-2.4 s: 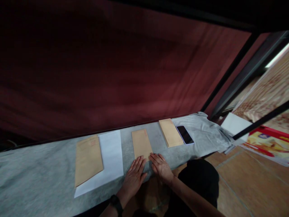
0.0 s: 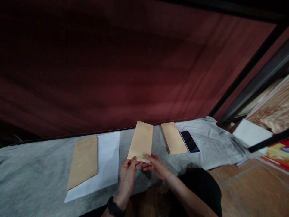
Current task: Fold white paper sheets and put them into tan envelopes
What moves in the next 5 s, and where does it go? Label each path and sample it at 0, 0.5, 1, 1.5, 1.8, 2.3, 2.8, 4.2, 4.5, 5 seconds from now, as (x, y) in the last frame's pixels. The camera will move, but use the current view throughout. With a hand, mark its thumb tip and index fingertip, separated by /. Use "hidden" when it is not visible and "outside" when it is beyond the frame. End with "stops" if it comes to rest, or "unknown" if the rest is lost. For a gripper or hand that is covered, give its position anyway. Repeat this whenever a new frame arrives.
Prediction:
tan envelope: (141, 142) (140, 150) (140, 150) (140, 148) (140, 150) (140, 150) (140, 148) (139, 151) stops
left hand: (137, 156)/(137, 157) (138, 163)/(131, 159) (137, 164)/(132, 157) (147, 158)/(148, 149) (148, 147)/(148, 139) (144, 149)/(146, 141) (139, 177)/(141, 164) (129, 186)/(139, 171) (127, 182)/(139, 170) (127, 182)/(138, 170)
right hand: (146, 156)/(142, 157) (143, 164)/(145, 164) (140, 179)/(137, 165) (138, 183)/(139, 168) (138, 181)/(139, 164) (139, 182)/(138, 165) (140, 181)/(139, 165) (142, 174)/(140, 162) stops

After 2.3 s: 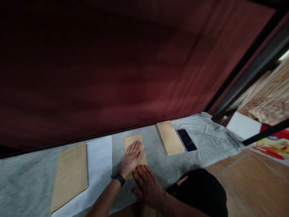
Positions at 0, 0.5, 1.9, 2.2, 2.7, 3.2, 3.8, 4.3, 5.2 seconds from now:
left hand: (140, 153)/(141, 144) (136, 186)/(137, 171) (125, 196)/(135, 179) (123, 192)/(135, 178) (123, 193)/(135, 179) (122, 194)/(135, 182) (128, 192)/(135, 179) (129, 197)/(135, 180) (132, 196)/(135, 179)
right hand: (136, 191)/(133, 173) (136, 190)/(134, 173) (139, 181)/(136, 169) (139, 182)/(136, 169) (138, 182)/(136, 169) stops

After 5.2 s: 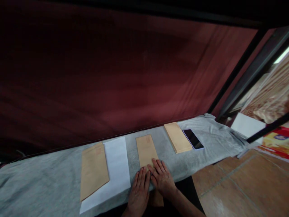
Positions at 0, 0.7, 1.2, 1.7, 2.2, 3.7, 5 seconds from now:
left hand: (147, 188)/(150, 172) (150, 170)/(151, 162) (151, 145)/(152, 138) (150, 157)/(152, 148) (150, 181)/(152, 167) unknown
right hand: (151, 176)/(148, 166) (152, 176)/(150, 165) (153, 175)/(150, 163) (151, 178)/(151, 163) (158, 179)/(156, 164) (155, 172)/(153, 162) (157, 178)/(153, 166)

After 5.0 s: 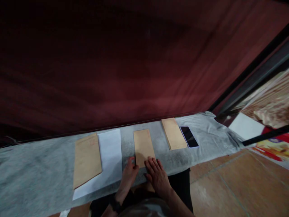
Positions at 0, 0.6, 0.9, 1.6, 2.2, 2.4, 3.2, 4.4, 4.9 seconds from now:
tan envelope: (144, 147) (144, 147) (144, 148) (144, 146) (144, 146) (142, 142) (144, 145) (174, 130) (174, 132)
left hand: (137, 166)/(136, 159) (150, 145)/(150, 137) (149, 141)/(149, 133) (147, 163)/(151, 153) (149, 168)/(151, 154) (145, 158)/(148, 149) (142, 159)/(141, 160) (162, 147)/(158, 143) (159, 133)/(157, 129)
right hand: (149, 173)/(145, 162) (147, 173)/(145, 162) (147, 173)/(145, 162) (152, 175)/(147, 167) (155, 161)/(154, 157) (153, 156)/(152, 152) (153, 158)/(153, 157) (176, 138)/(175, 146) (180, 139)/(174, 147)

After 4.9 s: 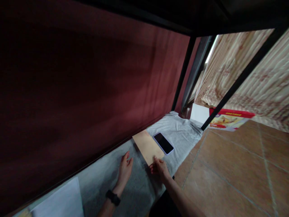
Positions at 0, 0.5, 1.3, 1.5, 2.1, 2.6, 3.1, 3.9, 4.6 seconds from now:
white paper sheet: (61, 204) (61, 204) (61, 204) (61, 204) (61, 204) (61, 204) (61, 204) (61, 204) outside
left hand: (132, 157)/(130, 152) (140, 135)/(140, 133) (141, 141)/(137, 135) (145, 158)/(139, 150) (151, 167)/(148, 157) (151, 166)/(148, 158) (139, 190)/(138, 177) outside outside
right hand: (155, 153)/(152, 165) (156, 161)/(156, 168) (158, 155)/(158, 166) (164, 156)/(162, 159) (162, 155)/(160, 151) (162, 156)/(162, 150) (155, 181)/(150, 180) (132, 201)/(125, 193) (106, 209)/(102, 212)

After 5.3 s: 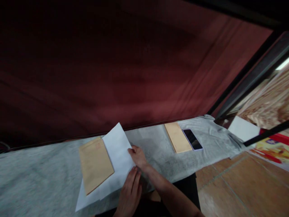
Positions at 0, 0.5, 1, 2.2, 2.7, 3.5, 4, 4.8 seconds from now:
white paper sheet: (118, 158) (136, 155) (151, 153) (149, 152) (148, 154) (150, 152) stops
left hand: (136, 185)/(140, 171) (130, 179)/(135, 170) (128, 178)/(130, 170) (150, 145)/(149, 137) (142, 138)/(141, 132) (145, 152)/(145, 143) (141, 168)/(136, 157) (139, 161)/(139, 153)

